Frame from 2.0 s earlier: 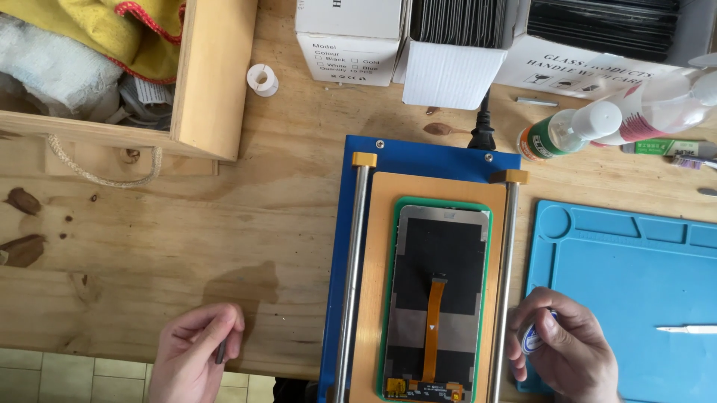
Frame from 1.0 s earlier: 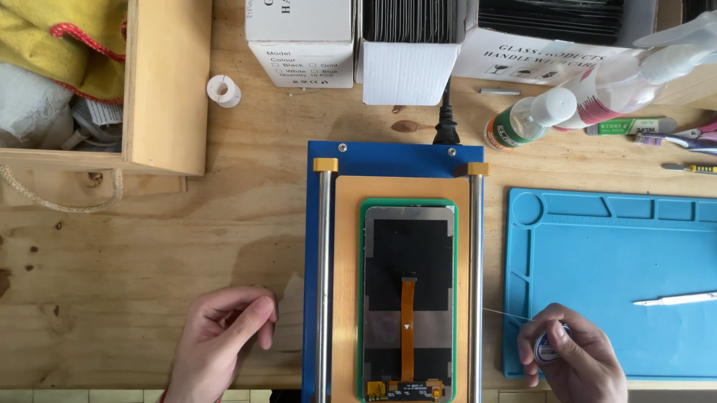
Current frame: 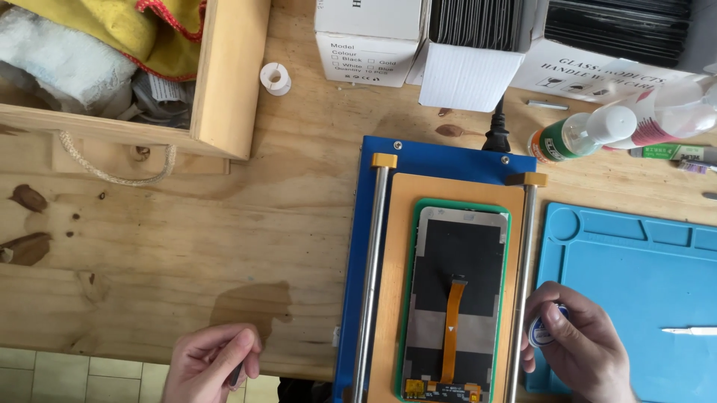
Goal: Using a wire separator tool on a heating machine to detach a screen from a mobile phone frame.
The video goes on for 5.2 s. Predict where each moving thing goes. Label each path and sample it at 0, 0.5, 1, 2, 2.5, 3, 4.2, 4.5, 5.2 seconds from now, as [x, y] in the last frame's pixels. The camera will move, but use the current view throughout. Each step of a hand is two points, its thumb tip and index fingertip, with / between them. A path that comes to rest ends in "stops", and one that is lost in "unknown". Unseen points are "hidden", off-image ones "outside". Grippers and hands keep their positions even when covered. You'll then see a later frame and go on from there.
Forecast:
wire spool with blue and white label: [541, 329] [539, 338] [549, 354] [582, 356] [562, 331] [544, 329] [575, 362] [576, 352] [544, 342]
small dark metal wire handle: [235, 373] [227, 369] [249, 354] [289, 347] [255, 370] [227, 372] hidden hidden [225, 361]
left hand: [250, 335]/[259, 357] [241, 330]/[251, 349] [266, 317]/[275, 332] [308, 307]/[313, 331] [272, 329]/[280, 352] [237, 334]/[249, 350] [302, 297]/[310, 314] [301, 303]/[309, 323] [236, 322]/[250, 334]
right hand: [548, 309]/[523, 319] [544, 318]/[520, 327] [551, 329]/[530, 347] [590, 332]/[565, 346] [570, 305]/[542, 320] [551, 308]/[527, 317] [583, 338]/[556, 354] [585, 326]/[560, 342] [546, 318]/[525, 330]

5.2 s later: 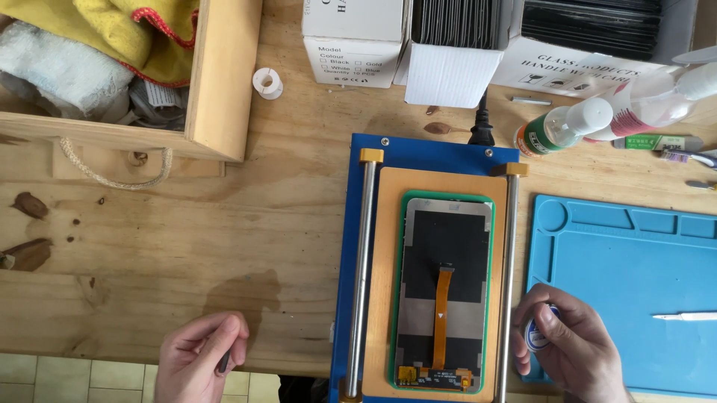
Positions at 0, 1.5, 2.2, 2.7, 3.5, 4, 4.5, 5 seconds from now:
wire spool with blue and white label: [536, 334] [577, 353] [538, 333] [533, 339] [563, 364] [555, 353] [532, 346] [533, 346]
small dark metal wire handle: [224, 362] hidden [232, 366] [222, 359] [270, 329] [266, 345] [220, 355] [212, 360]
left hand: [234, 323]/[248, 335] [293, 300]/[301, 319] [245, 329]/[256, 344] [228, 317]/[240, 335] [286, 290]/[292, 310] [282, 304]/[290, 321] [230, 316]/[243, 329] [218, 320]/[230, 337]
right hand: [537, 310]/[517, 323] [586, 330]/[560, 346] [540, 309]/[518, 322] [538, 316]/[516, 328] [570, 335]/[549, 356] [559, 325]/[537, 342] [533, 323]/[514, 332] [535, 322]/[513, 336]

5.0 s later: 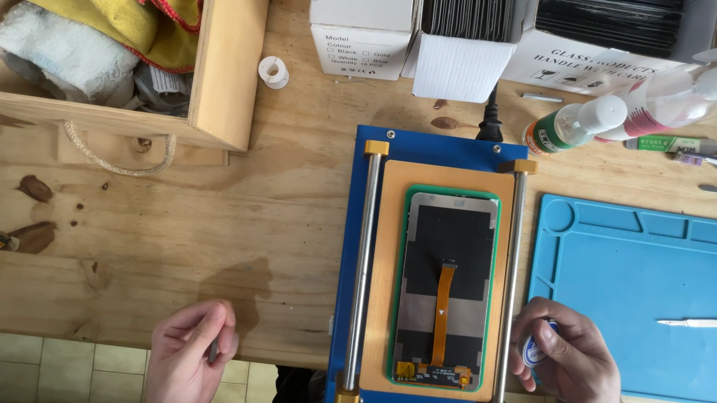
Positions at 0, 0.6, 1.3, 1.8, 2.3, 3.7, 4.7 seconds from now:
wire spool with blue and white label: [534, 348] [560, 368] [587, 365] [553, 354] [542, 337] [579, 359] [546, 346]
small dark metal wire handle: [213, 350] [260, 337] [290, 343] [239, 351] hidden hidden [222, 364]
left hand: [219, 311]/[231, 328] [277, 296]/[286, 313] [315, 297]/[322, 321] [254, 308]/[264, 329] [221, 319]/[228, 340] [319, 302]/[320, 328] [237, 320]/[244, 342]
right hand: [538, 324]/[514, 337] [563, 342]/[541, 361] [590, 334]/[566, 352] [554, 327]/[533, 345] [539, 308]/[517, 331] [580, 331]/[560, 355] [544, 318]/[523, 337]

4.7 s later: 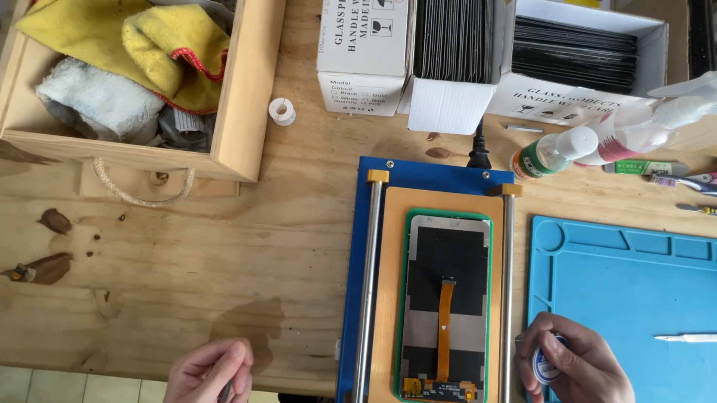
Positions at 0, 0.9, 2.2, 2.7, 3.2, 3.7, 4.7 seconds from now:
wire spool with blue and white label: [546, 363] [556, 389] [550, 374] [539, 374] [556, 387] [585, 401] [562, 378]
small dark metal wire handle: [226, 392] [256, 378] [244, 383] [227, 385] [260, 375] [293, 368] [250, 384]
thin cutting wire: hidden [520, 358] hidden hidden hidden [533, 367] [521, 359]
left hand: [241, 347]/[248, 369] [272, 337]/[278, 357] [261, 341]/[271, 355] [238, 341]/[248, 356] [275, 331]/[285, 348] [313, 322]/[317, 344] [268, 344]/[275, 364]
right hand: [541, 335]/[523, 355] [553, 361]/[536, 384] [544, 345]/[528, 365] [532, 347]/[520, 369] [550, 359]/[540, 385] [581, 370]/[564, 389] [556, 349]/[540, 374]

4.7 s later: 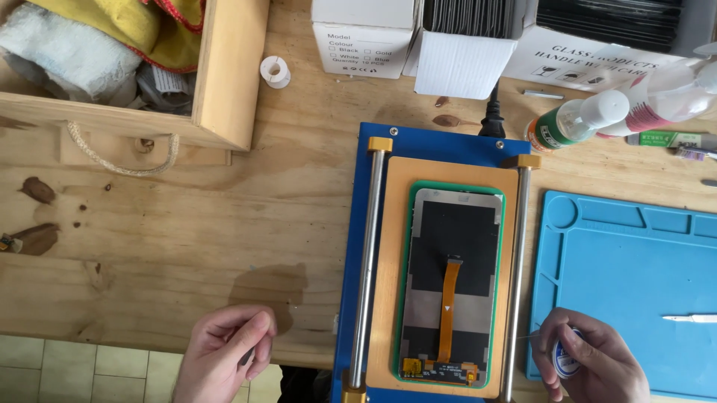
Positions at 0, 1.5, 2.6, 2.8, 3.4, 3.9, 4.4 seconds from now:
wire spool with blue and white label: [565, 356] [584, 387] [554, 368] [548, 362] [551, 365] [587, 379] [596, 370]
small dark metal wire handle: [247, 357] [283, 337] [237, 367] [222, 373] [232, 359] [286, 344] [283, 356]
thin cutting wire: [524, 337] [535, 354] hidden hidden [521, 344] [537, 352] [540, 349]
left hand: [264, 318]/[271, 338] [301, 295]/[308, 313] [252, 325]/[263, 340] [235, 331]/[249, 346] [245, 315]/[254, 333] [305, 302]/[312, 315] [309, 315]/[309, 340]
right hand: [560, 327]/[541, 351] [584, 361]/[562, 377] [550, 340]/[531, 362] [543, 333]/[524, 357] [551, 341]/[530, 350] [590, 351]/[564, 371] [601, 345]/[571, 356]

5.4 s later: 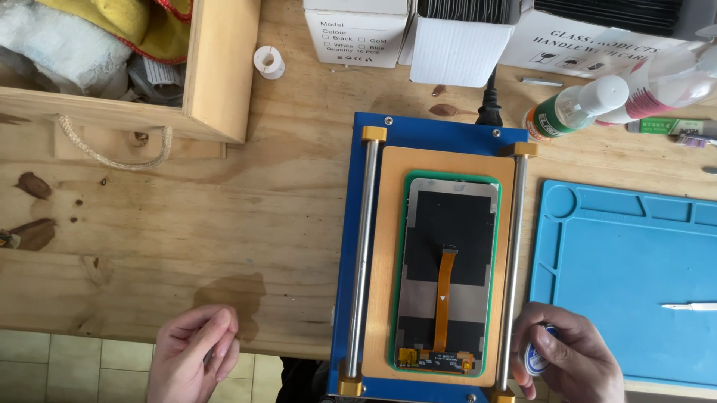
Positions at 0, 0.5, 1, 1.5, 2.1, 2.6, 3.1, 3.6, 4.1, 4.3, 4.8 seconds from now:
wire spool with blue and white label: [536, 355] [541, 361] [565, 376] [573, 373] [547, 364] [533, 363] [541, 373] [569, 389] [568, 384] [560, 376] [545, 367]
small dark metal wire handle: [208, 357] [224, 352] [252, 345] [284, 337] [241, 371] [223, 382] [240, 363] [279, 346] [275, 356] [263, 366] [224, 391]
left hand: [225, 316]/[236, 332] [242, 311]/[252, 319] [289, 299]/[300, 303] [300, 300]/[308, 320] [256, 331]/[265, 353] [233, 341]/[244, 362] [249, 325]/[261, 345] [294, 310]/[301, 330] [296, 319]/[303, 334] [283, 328]/[291, 346] [242, 347]/[241, 381]
right hand: [534, 328]/[513, 351] [542, 338]/[522, 354] [564, 349]/[543, 367] [568, 340]/[550, 363] [541, 335]/[522, 356] [531, 339]/[512, 357] [539, 351]/[520, 370] [565, 362]/[550, 379] [565, 353]/[549, 374] [555, 345]/[538, 367] [536, 341]/[523, 367]

